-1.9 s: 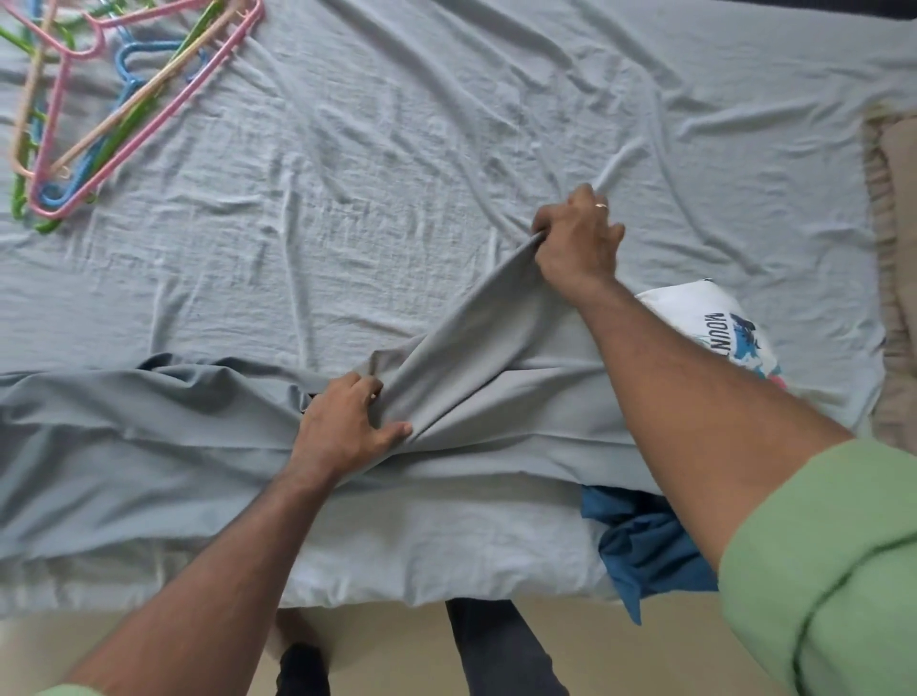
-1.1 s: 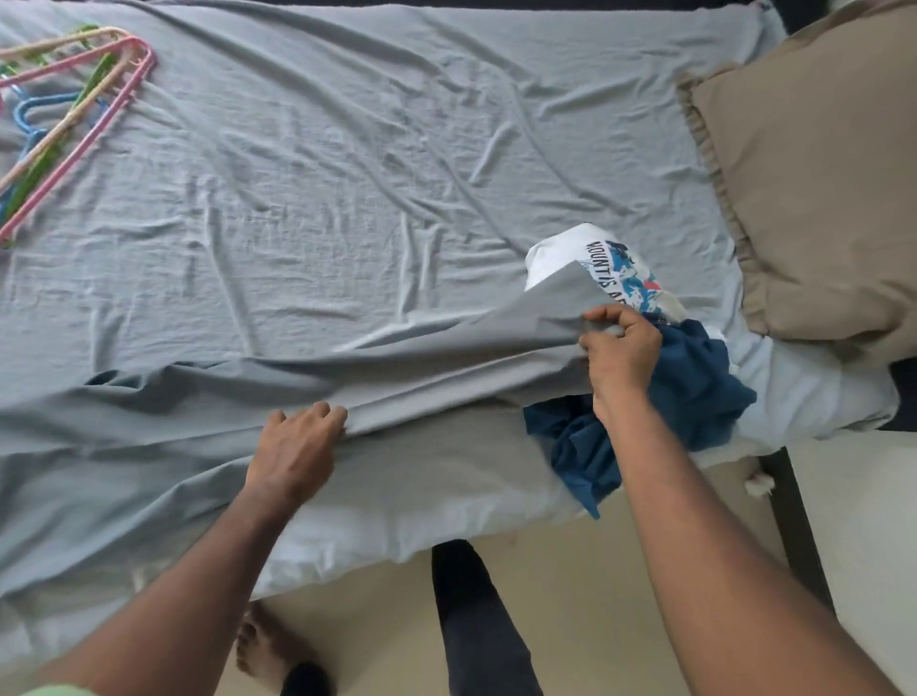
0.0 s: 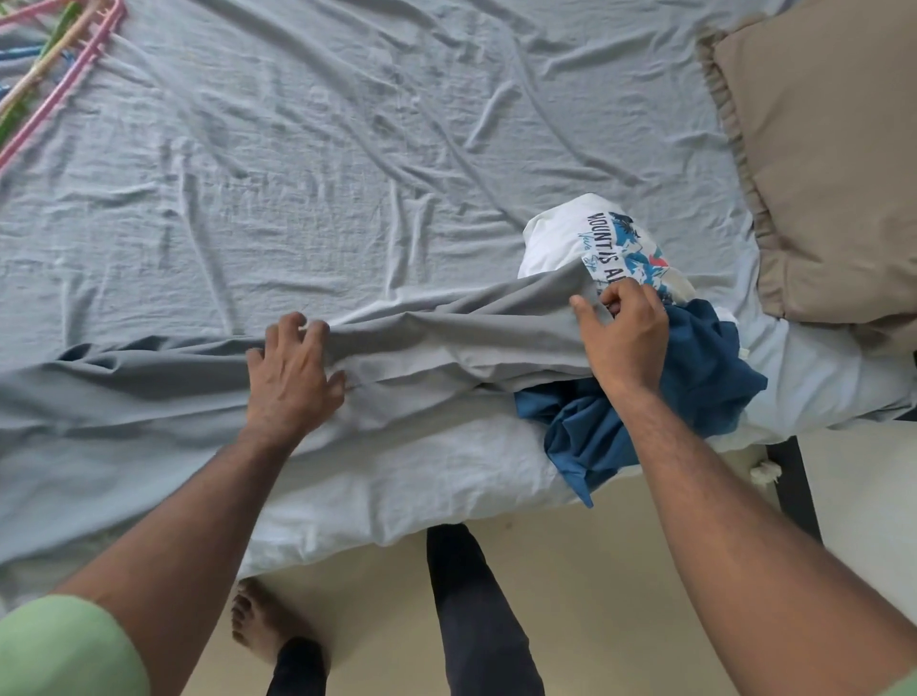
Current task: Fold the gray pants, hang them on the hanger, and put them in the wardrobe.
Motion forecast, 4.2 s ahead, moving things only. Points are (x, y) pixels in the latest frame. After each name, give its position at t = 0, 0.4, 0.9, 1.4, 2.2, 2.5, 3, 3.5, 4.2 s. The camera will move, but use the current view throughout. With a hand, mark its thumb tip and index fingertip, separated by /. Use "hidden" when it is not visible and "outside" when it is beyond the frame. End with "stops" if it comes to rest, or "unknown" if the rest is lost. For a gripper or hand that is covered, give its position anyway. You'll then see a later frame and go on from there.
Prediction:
gray pants: (229, 402) (231, 389) (231, 389) (249, 389) (111, 424) outside outside outside outside
left hand: (345, 375)/(323, 333) (316, 345)/(336, 331) (344, 400)/(344, 299) (364, 426)/(376, 366) (319, 366)/(316, 365) (74, 334)/(164, 366) outside outside outside
right hand: (578, 295)/(603, 306) (559, 291)/(553, 279) (566, 311)/(573, 254) (559, 334)/(583, 321) (428, 332)/(435, 332) (133, 400)/(129, 381) outside outside (64, 480)/(100, 356)

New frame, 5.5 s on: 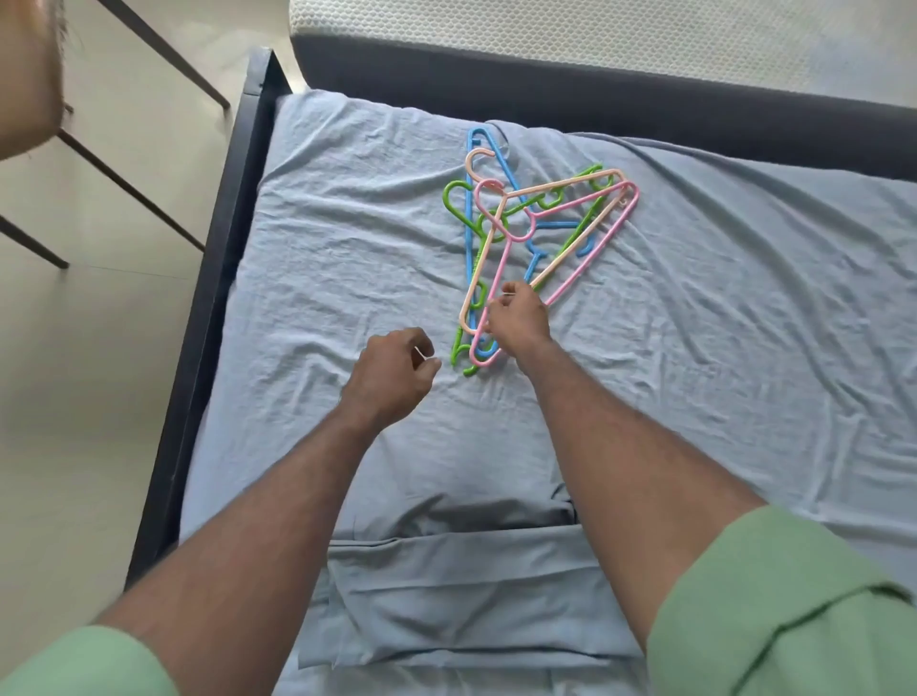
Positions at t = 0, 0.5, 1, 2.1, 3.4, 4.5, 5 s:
gray pants: (473, 581) (473, 581) (473, 581) (500, 573) (261, 692) (266, 623) (246, 651)
pink plastic hanger: (545, 251) (537, 261) (420, 422) (402, 584) (171, 676) (316, 593) (344, 579)
left hand: (436, 358)/(430, 358) (444, 346)/(443, 352) (406, 439)/(406, 425) (393, 610)/(397, 590) outside (217, 641)/(217, 637) (143, 681)/(147, 681)
right hand: (493, 304)/(493, 293) (486, 315)/(481, 315) (389, 534)/(384, 517) (644, 593)/(645, 580) outside (294, 652)/(275, 619) (323, 648)/(304, 608)

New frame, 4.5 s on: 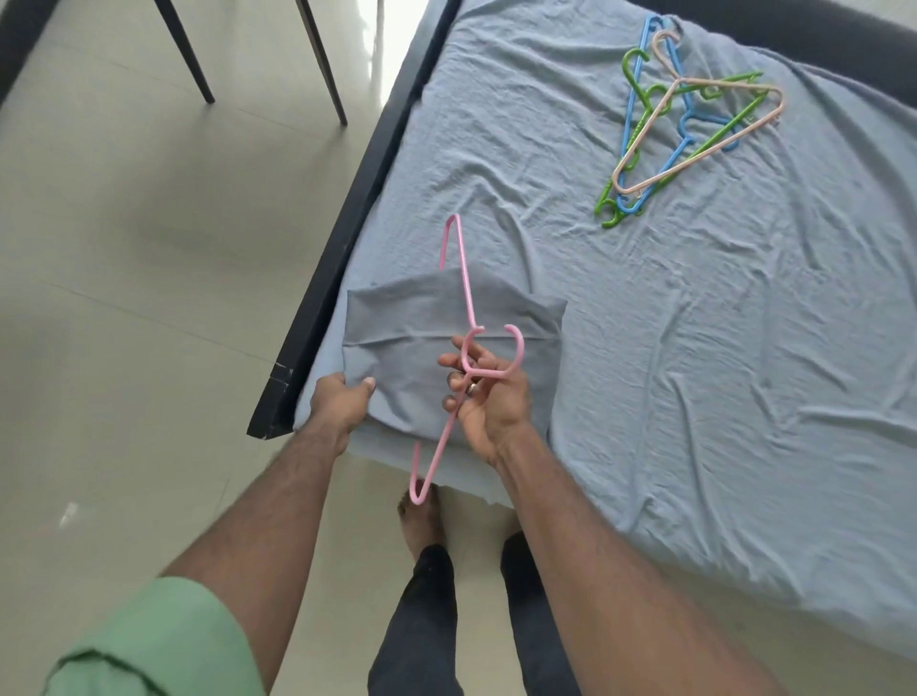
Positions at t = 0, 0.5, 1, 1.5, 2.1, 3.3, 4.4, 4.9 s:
gray pants: (430, 359) (416, 369) (422, 378) (375, 294) hidden hidden hidden hidden
pink plastic hanger: (461, 359) (487, 354) (485, 343) (408, 157) hidden hidden hidden hidden
left hand: (371, 378)/(363, 384) (312, 389)/(312, 393) (331, 424)/(304, 419) (410, 336)/(414, 328) unknown
right hand: (472, 363)/(452, 343) (501, 360)/(482, 335) (497, 349)/(473, 314) (458, 271)/(383, 195) unknown

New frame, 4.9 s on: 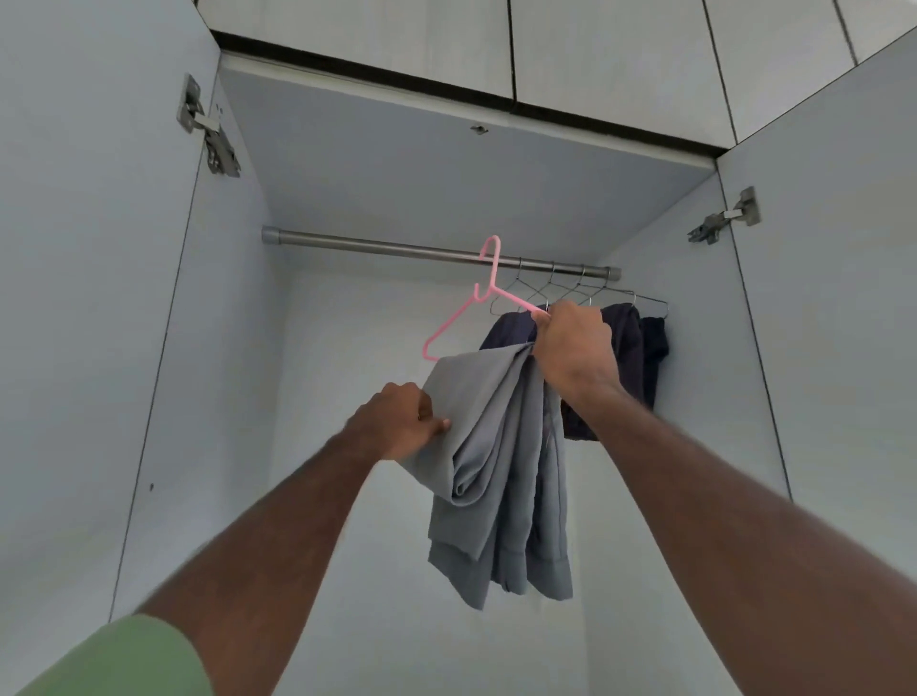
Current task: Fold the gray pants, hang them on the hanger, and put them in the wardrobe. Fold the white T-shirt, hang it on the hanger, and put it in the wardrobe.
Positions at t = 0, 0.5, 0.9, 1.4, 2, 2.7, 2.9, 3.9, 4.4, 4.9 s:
gray pants: (494, 459) (499, 395) (506, 401) (506, 415) (483, 401) hidden hidden hidden hidden hidden
pink plastic hanger: (490, 313) (497, 292) (501, 310) (497, 321) (489, 334) hidden hidden hidden hidden hidden
left hand: (448, 423)/(426, 427) (448, 372)/(440, 385) (463, 384)/(463, 391) (461, 385)/(463, 391) (534, 434)/(531, 452) unknown
right hand: (542, 309)/(549, 335) (534, 285)/(535, 283) (533, 296)/(535, 294) (529, 308)/(532, 318) (639, 422)/(648, 433) unknown

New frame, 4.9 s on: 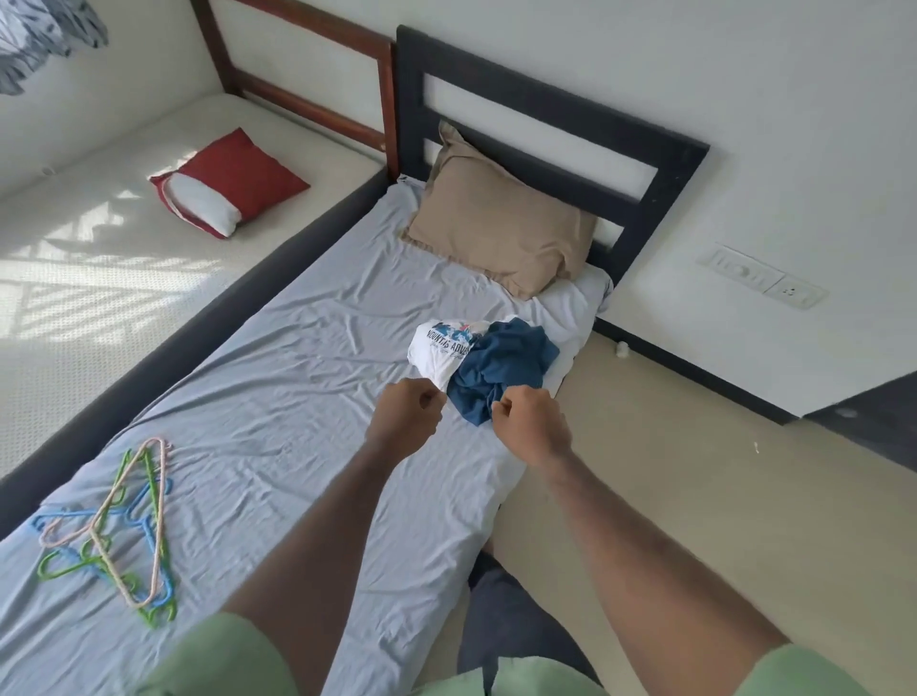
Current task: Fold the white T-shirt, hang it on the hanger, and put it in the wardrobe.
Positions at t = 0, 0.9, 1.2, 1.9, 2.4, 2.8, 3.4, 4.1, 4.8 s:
white T-shirt with mountain print: (440, 349) (440, 349) (440, 349) (440, 338) (432, 358) (401, 402) (368, 403) (338, 444) (198, 292)
left hand: (434, 399)/(439, 415) (474, 336)/(472, 345) (473, 343)/(473, 350) (453, 325)/(457, 331) (416, 337)/(426, 336) (410, 376)/(394, 370) (375, 390)/(363, 388) (311, 413)/(313, 414) outside
right hand: (503, 404)/(517, 420) (502, 366)/(505, 368) (499, 370)/(504, 362) (461, 324)/(462, 328) (449, 334)/(457, 338) (420, 365)/(439, 365) (365, 408)/(357, 393) (332, 429)/(322, 415) (220, 196)/(218, 184)

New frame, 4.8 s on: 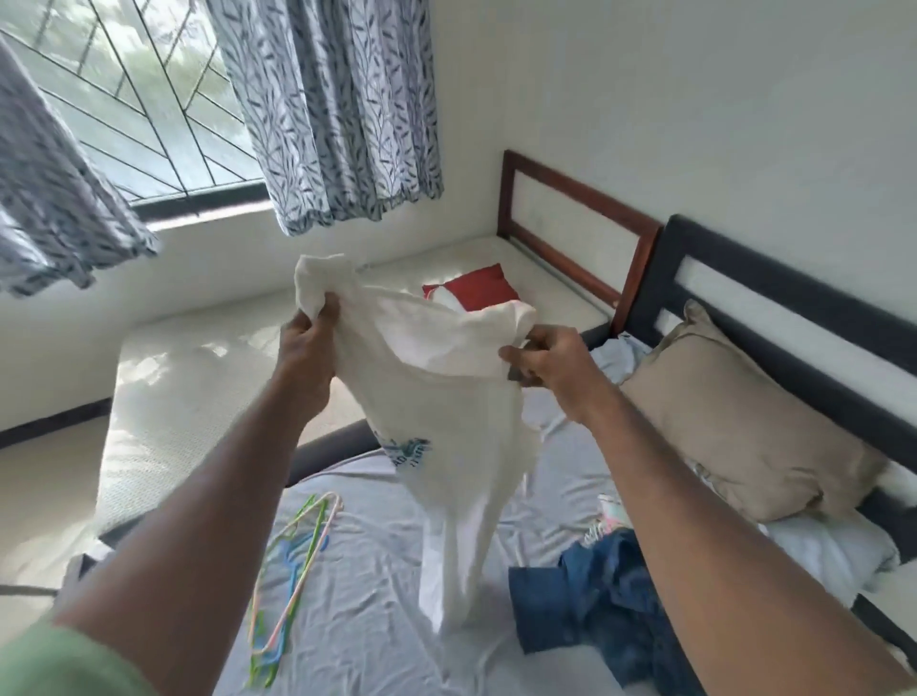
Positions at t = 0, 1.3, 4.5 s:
white T-shirt with mountain print: (437, 409) outside outside
left hand: (336, 295)/(346, 302) (589, 228)/(612, 238) outside
right hand: (503, 353)/(504, 342) (578, 339)/(508, 333) (572, 657)/(553, 680)

